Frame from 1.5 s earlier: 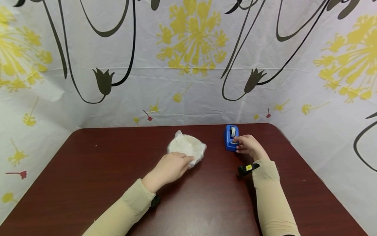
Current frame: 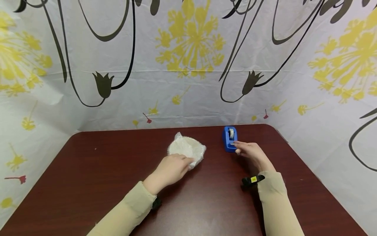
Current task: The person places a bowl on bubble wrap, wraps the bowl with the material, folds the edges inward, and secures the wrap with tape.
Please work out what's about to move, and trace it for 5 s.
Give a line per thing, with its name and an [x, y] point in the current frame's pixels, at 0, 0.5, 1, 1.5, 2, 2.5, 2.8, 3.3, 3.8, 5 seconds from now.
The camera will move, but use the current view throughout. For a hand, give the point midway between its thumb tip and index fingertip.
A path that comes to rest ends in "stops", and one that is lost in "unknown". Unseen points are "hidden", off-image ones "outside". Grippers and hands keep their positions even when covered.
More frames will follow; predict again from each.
piece of clear tape: [233, 142] [234, 143] [234, 143] [234, 143] [235, 143] [226, 138] [195, 138] [185, 150] [187, 150] [180, 146]
right hand: [238, 148] [238, 152] [239, 153] [241, 154] [245, 150] [229, 138] [201, 138] [190, 150] [194, 152] [186, 146]

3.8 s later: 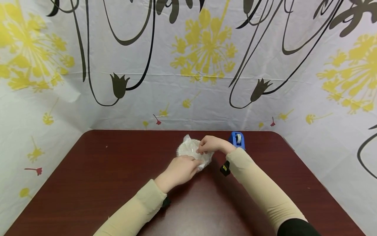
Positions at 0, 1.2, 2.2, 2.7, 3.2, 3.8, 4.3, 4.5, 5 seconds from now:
piece of clear tape: [196, 152] [190, 147] [195, 153] hidden hidden hidden hidden hidden hidden
right hand: [203, 153] [196, 147] [203, 153] [204, 154] [203, 151] [208, 150] [210, 157] [212, 160] [211, 164]

